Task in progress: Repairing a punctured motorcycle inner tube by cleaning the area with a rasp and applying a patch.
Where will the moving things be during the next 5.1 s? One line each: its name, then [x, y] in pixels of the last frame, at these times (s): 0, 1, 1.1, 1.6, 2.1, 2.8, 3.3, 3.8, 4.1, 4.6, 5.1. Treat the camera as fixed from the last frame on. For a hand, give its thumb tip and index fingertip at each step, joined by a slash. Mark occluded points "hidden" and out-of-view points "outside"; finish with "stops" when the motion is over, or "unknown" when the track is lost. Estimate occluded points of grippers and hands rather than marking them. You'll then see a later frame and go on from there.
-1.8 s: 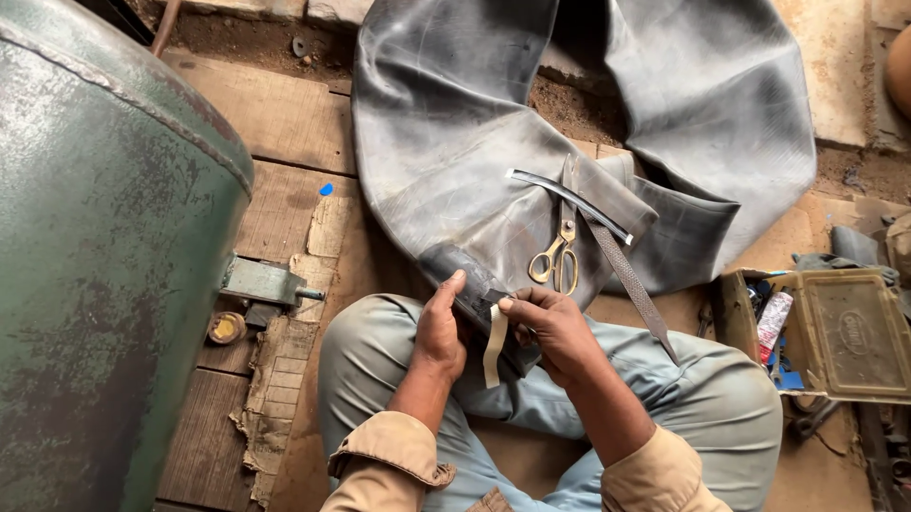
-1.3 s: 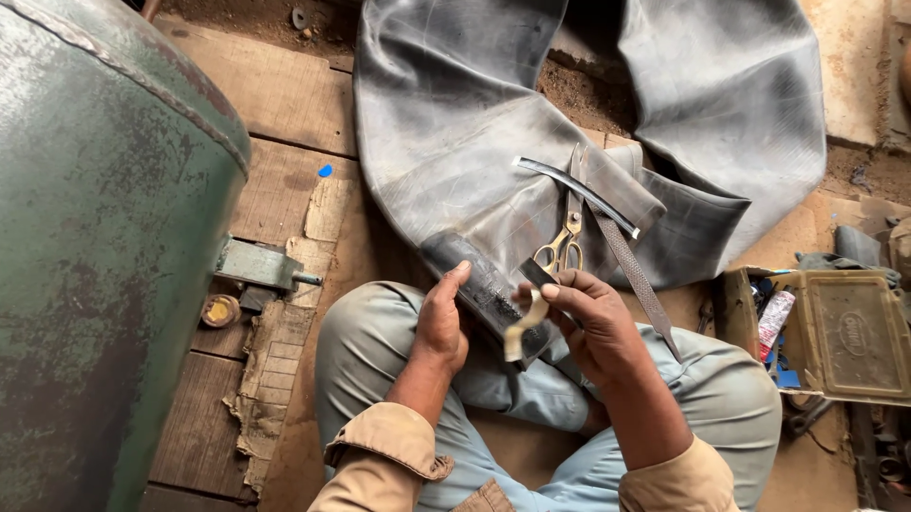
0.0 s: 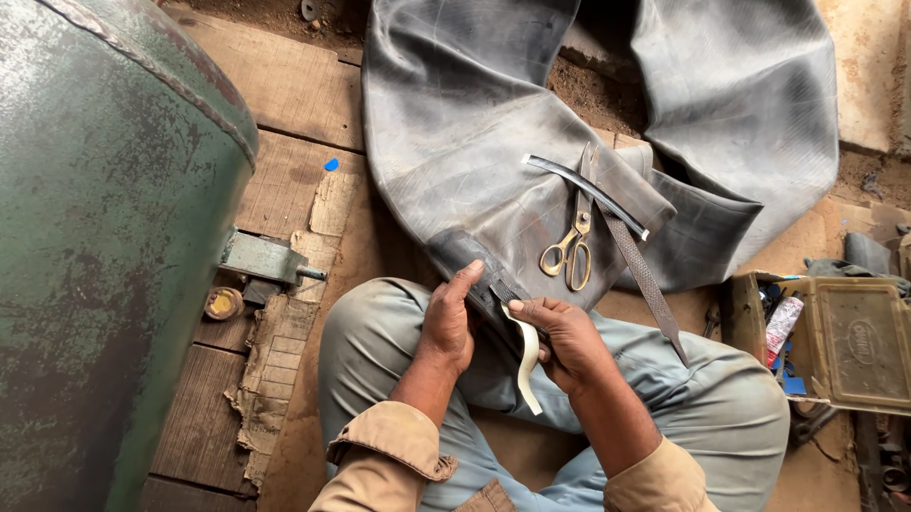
grey rubber inner tube: [505, 149] [503, 153] [502, 153] [509, 153] [515, 153] [518, 155] [521, 152] [521, 148] [526, 150] [523, 147] [532, 150]
black patch strip with cream backing: [528, 346] [533, 346] [540, 341] [546, 355] [544, 342] [531, 303] [530, 308] [529, 322] stops
left hand: [472, 266]/[489, 263] [493, 275]/[495, 276] [492, 276]/[496, 276] [496, 279]/[497, 276] [493, 278]/[497, 275] [493, 279]/[493, 277] [487, 275]/[490, 269] [499, 284]/[488, 263] [495, 279]/[498, 273] [503, 291]/[499, 279] [504, 292]/[508, 285]
right hand: [517, 304]/[517, 313] [518, 303]/[517, 318] [520, 300]/[518, 315] [533, 322]/[535, 338] [539, 306]/[541, 321] [538, 296]/[535, 307] [538, 303]/[535, 315] [541, 324]/[544, 338] [536, 323]/[537, 336] stops

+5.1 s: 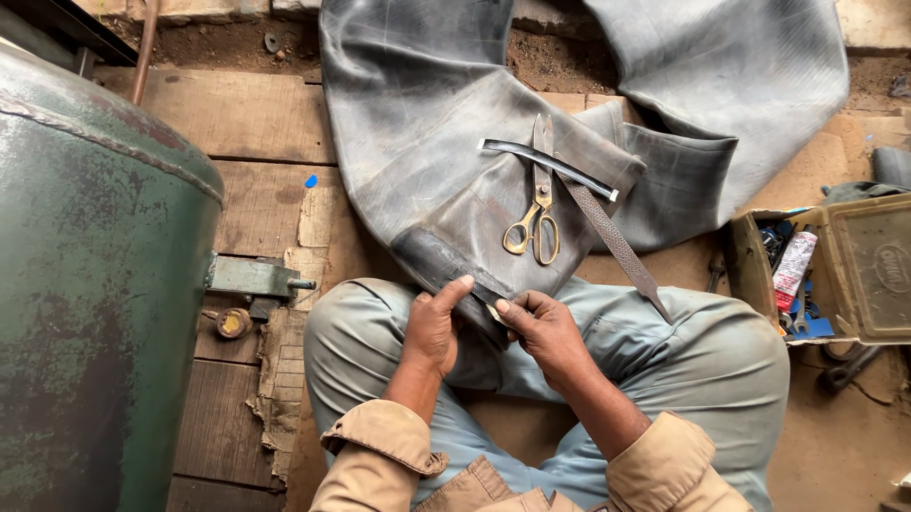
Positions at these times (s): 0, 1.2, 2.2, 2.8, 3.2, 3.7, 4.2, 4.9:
black patch strip with cream backing: [492, 306] [494, 304] [484, 287] [468, 271] [455, 268] [482, 285] [487, 300] [493, 303]
left hand: [463, 281]/[469, 272] [481, 291]/[483, 287] [438, 264]/[460, 258] [438, 264]/[462, 258] [429, 257]/[453, 252] [448, 268]/[456, 261] [453, 271]/[456, 260] [466, 282]/[471, 273]
right hand: [499, 305]/[507, 319] [503, 309]/[517, 317] [490, 276]/[498, 287] [464, 249]/[473, 258] [451, 242]/[462, 252] [498, 282]/[505, 291] [503, 300]/[508, 312] [504, 304]/[512, 318]

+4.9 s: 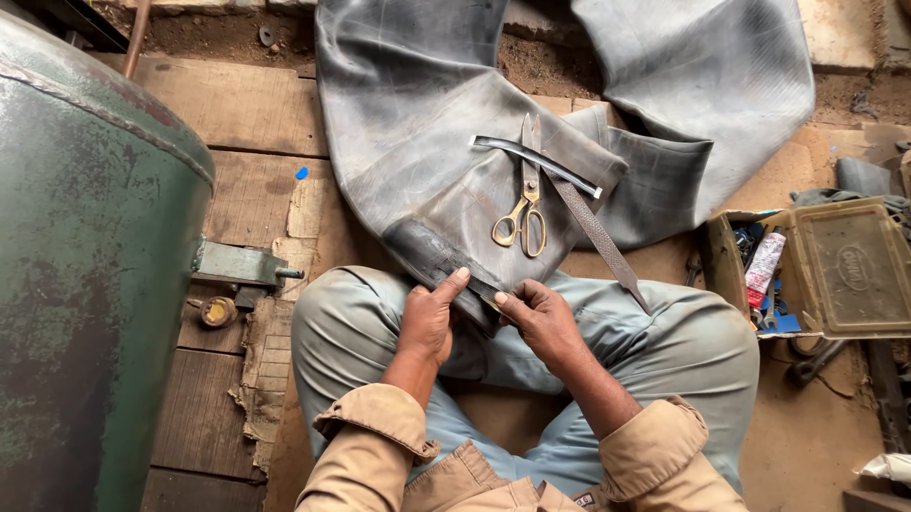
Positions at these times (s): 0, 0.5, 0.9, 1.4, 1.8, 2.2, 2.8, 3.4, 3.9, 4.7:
left hand: [462, 272]/[467, 264] [451, 262]/[461, 256] [471, 280]/[465, 268] [468, 275]/[472, 267] [465, 274]/[473, 268] [469, 276]/[470, 265] [469, 277]/[471, 266] [464, 273]/[471, 266] [474, 283]/[472, 271] [476, 284]/[478, 274]
right hand: [498, 295]/[505, 309] [498, 296]/[505, 310] [498, 298]/[504, 309] [498, 279]/[503, 293] [478, 272]/[492, 283] [495, 291]/[505, 302] [498, 286]/[500, 298] [507, 296]/[509, 310] [504, 300]/[506, 314] [500, 287]/[502, 301]

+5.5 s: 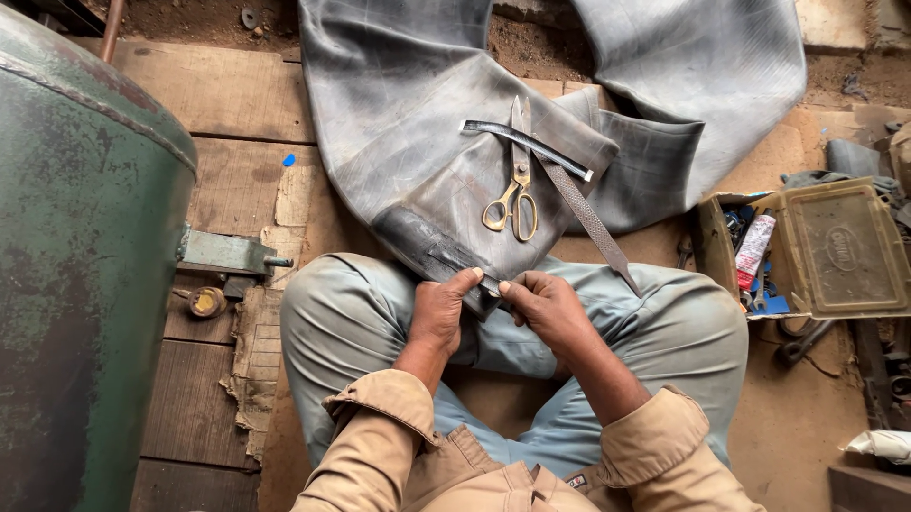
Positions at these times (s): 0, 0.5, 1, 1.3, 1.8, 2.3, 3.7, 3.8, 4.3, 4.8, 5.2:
black patch strip with cream backing: [491, 286] [493, 288] [494, 286] [491, 288] [487, 289] [487, 287] [490, 291] [489, 291] [489, 293] [483, 268] [492, 296]
left hand: [477, 273]/[475, 266] [482, 274]/[479, 265] [478, 272]/[476, 262] [450, 254]/[455, 243] [429, 246]/[432, 239] [434, 241]/[438, 236] [470, 269]/[477, 266] [478, 277]/[482, 276] [474, 277]/[480, 281] [491, 305]/[476, 254] [466, 274]/[465, 270]
right hand: [502, 284]/[505, 301] [501, 288]/[504, 304] [501, 286]/[506, 303] [502, 287]/[505, 302] [499, 289]/[503, 305] [497, 287]/[500, 302] [500, 287]/[505, 302] [499, 289]/[504, 303] [498, 290]/[502, 305] [483, 271]/[484, 282] [518, 222]/[530, 217]

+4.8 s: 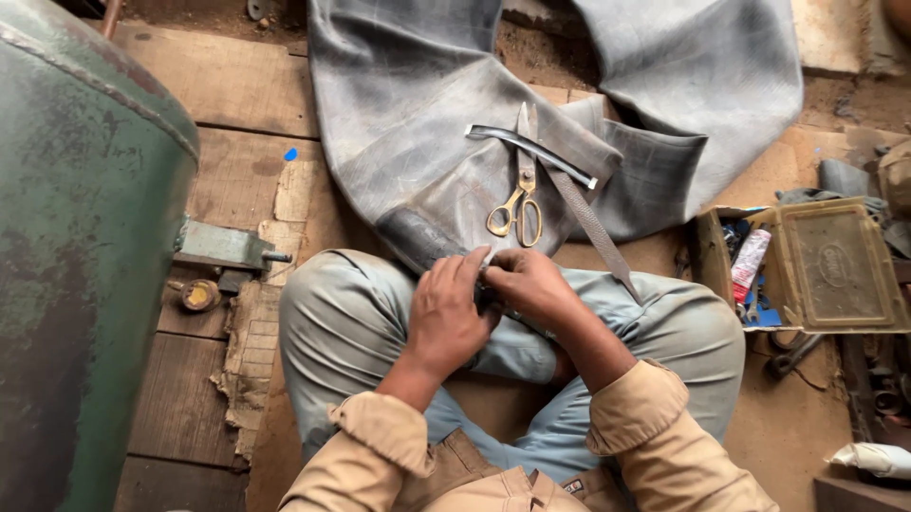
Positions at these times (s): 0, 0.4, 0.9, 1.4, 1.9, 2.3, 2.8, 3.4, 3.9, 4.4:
black patch strip with cream backing: [485, 265] [493, 294] [468, 266] [437, 258] [406, 260] [404, 254] [465, 266] stops
brass-handled scissors: [525, 183] [518, 184] [534, 201] [569, 261] [570, 277] [560, 283] [542, 267] [518, 266] stops
left hand: [494, 301]/[482, 250] [469, 270]/[468, 266] [450, 246]/[457, 255] [413, 239]/[360, 201] [496, 288]/[483, 271] [479, 268]/[478, 256] [479, 269]/[474, 262] stops
right hand: [484, 269]/[484, 280] [519, 221]/[531, 218] [526, 223]/[529, 234] [555, 321]/[567, 325] [552, 320]/[572, 320] [556, 329]/[588, 299] [561, 309]/[579, 253] [540, 303]/[554, 251] [540, 302]/[553, 254] [540, 294]/[555, 256]

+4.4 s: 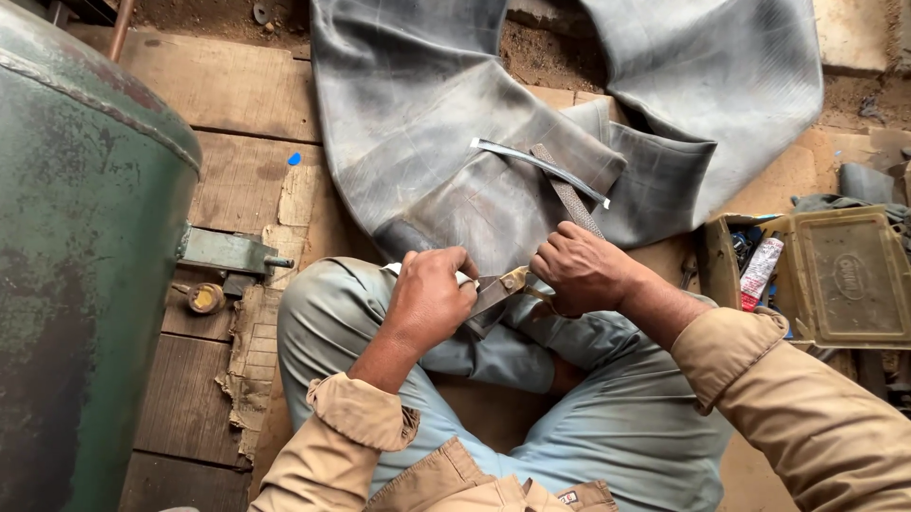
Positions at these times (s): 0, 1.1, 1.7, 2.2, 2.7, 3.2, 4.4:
black patch strip with cream backing: [461, 280] [337, 337] [331, 349] stops
brass-handled scissors: [512, 282] [536, 257] [549, 301] [537, 345] [539, 344] [543, 345] hidden
left hand: [470, 285]/[469, 279] [327, 307]/[314, 294] [475, 311]/[472, 295] [471, 316]/[473, 298] [472, 317]/[473, 300] [463, 307]/[463, 283] [450, 292]/[448, 270]
right hand: [540, 309]/[556, 270] [542, 279]/[549, 247] [536, 294]/[522, 291] [510, 322]/[513, 329] [500, 323]/[518, 322] [505, 315]/[514, 326] [453, 255]/[472, 252]

